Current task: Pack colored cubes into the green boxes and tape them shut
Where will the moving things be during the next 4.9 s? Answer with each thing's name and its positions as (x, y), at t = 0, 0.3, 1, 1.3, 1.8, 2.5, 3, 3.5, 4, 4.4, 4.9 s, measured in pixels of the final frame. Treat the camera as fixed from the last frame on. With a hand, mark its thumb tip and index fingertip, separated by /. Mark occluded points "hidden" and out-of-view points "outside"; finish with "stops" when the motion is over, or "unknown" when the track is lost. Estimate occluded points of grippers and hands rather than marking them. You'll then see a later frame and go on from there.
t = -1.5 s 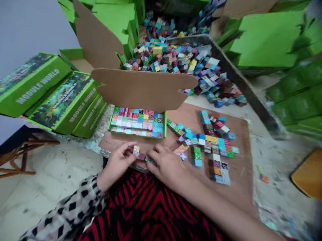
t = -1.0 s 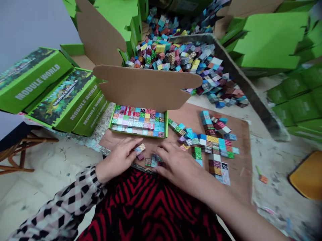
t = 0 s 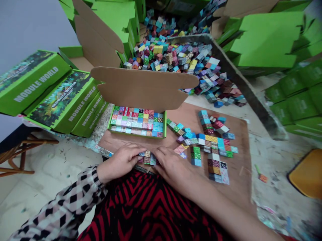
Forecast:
block of dark patterned cubes: (147, 158) (147, 158) (150, 153) (149, 153) (148, 153) (149, 157) (147, 157) (148, 155) (148, 156) (149, 158) (152, 162)
left hand: (139, 156)/(149, 151) (143, 164)/(150, 149) (143, 157)/(151, 144) (142, 156)/(151, 141) (141, 161)/(150, 139) (144, 161)/(148, 144) (141, 159)/(147, 148) (140, 159)/(148, 144) (136, 157)/(146, 141) (135, 155)/(143, 138) (132, 154)/(137, 137)
right hand: (156, 164)/(150, 155) (155, 164)/(150, 157) (157, 161)/(153, 152) (156, 164)/(153, 156) (157, 161)/(147, 144) (154, 166)/(146, 149) (155, 165)/(148, 153) (154, 162)/(147, 149) (159, 166)/(146, 153) (156, 166)/(139, 149) (158, 167)/(141, 155)

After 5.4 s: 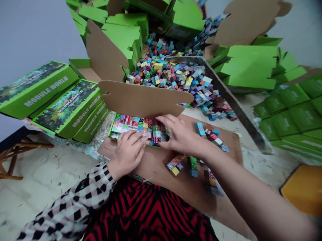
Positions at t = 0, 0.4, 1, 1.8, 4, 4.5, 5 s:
left hand: (143, 145)/(149, 138) (150, 142)/(153, 134) (149, 143)/(151, 135) (150, 144)/(152, 134) (259, 219)/outside (221, 170)/(250, 180) (195, 159)/(193, 154)
right hand: (160, 141)/(154, 120) (158, 139)/(156, 122) (158, 137)/(156, 123) (157, 137)/(155, 127) unknown

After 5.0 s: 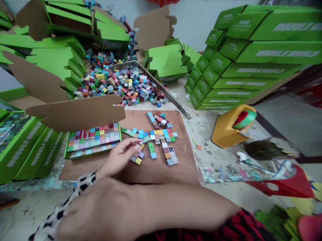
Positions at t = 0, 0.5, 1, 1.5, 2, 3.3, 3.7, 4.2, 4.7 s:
strip of pink and yellow cubes: (137, 157) (139, 154) (137, 154) (132, 158) (130, 163) (119, 165) (121, 167) (125, 162) (125, 163)
short strip of green and blue cubes: (152, 151) (151, 149) (149, 149) (144, 156) (140, 160) hidden hidden (142, 160) (140, 161)
left hand: (139, 146)/(142, 141) (141, 160)/(135, 152) (136, 160)/(134, 156) (129, 165)/(131, 156) (124, 170)/(130, 160) (123, 179)/(129, 169) (121, 178)/(127, 171) (110, 172)/(115, 166) (118, 167)/(121, 160)
right hand: (68, 233)/(80, 233) (152, 151)/(152, 144) (154, 154)/(149, 144) (156, 160)/(146, 157) (150, 161)/(143, 162) (123, 179)/(119, 160) (126, 175)/(121, 158) (149, 161)/(146, 154) (145, 162)/(143, 160)

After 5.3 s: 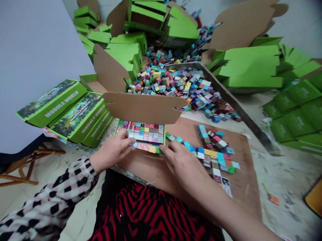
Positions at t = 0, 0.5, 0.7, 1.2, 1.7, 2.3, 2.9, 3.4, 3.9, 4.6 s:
strip of pink and yellow cubes: (143, 146) (137, 141) (136, 141) stops
short strip of green and blue cubes: (158, 150) (148, 144) (148, 144) (150, 143) stops
bright blue cube: hidden hidden hidden hidden hidden hidden (187, 149) (187, 147) (185, 160) (177, 175)
left hand: (132, 146)/(136, 142) (127, 142)/(129, 137) (126, 143)/(128, 136) (123, 143)/(127, 133) (120, 147)/(121, 135) (116, 142)/(114, 133) (142, 166)/(154, 160) (176, 172)/(188, 161) (161, 173)/(169, 170) (174, 169)/(177, 167)
right hand: (166, 154)/(160, 150) (154, 145)/(151, 144) (153, 145)/(149, 143) (170, 146)/(165, 141) (158, 160)/(153, 150) (153, 165)/(150, 150) (194, 151)/(179, 143) (191, 148)/(183, 143) (186, 160)/(179, 157) (186, 151)/(184, 148)

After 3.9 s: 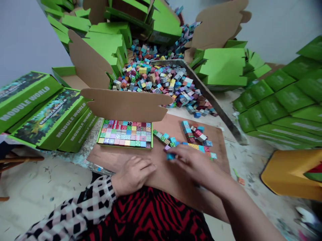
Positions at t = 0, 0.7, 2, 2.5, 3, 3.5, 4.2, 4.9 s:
green cardboard box: (125, 126) (125, 126) (125, 126) (126, 126) (128, 127) (136, 127) (138, 135) (137, 140)
bright blue cube: (171, 157) (165, 171) stops
small purple patterned cubes: (167, 149) (169, 147) (145, 144) (148, 145) (148, 145) hidden hidden hidden
left hand: (149, 173)/(157, 168) (162, 166)/(164, 163) (140, 152)/(146, 147) (107, 139)/(99, 126) (107, 139)/(101, 128) (106, 124)/(98, 113) (109, 136)/(111, 135) (109, 143)/(108, 134)
right hand: (172, 157)/(165, 154) (172, 148)/(170, 145) (157, 157)/(147, 146) (152, 144)/(151, 138) (163, 129)/(164, 128) (165, 119)/(163, 114) (163, 130)/(168, 139) (163, 135)/(164, 142)

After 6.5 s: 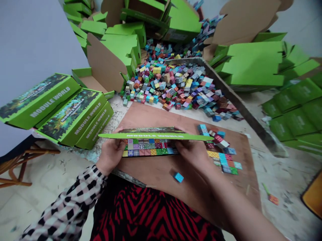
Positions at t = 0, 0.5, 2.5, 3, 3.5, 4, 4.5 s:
green cardboard box: (151, 141) (151, 140) (149, 131) stops
left hand: (122, 141)/(126, 130) (127, 148)/(125, 130) unknown
right hand: (176, 141)/(172, 129) (173, 147)/(172, 126) (166, 128)/(175, 121) (192, 132)/(187, 123) (185, 135)/(183, 125) (184, 134)/(179, 121) (185, 133)/(175, 121)

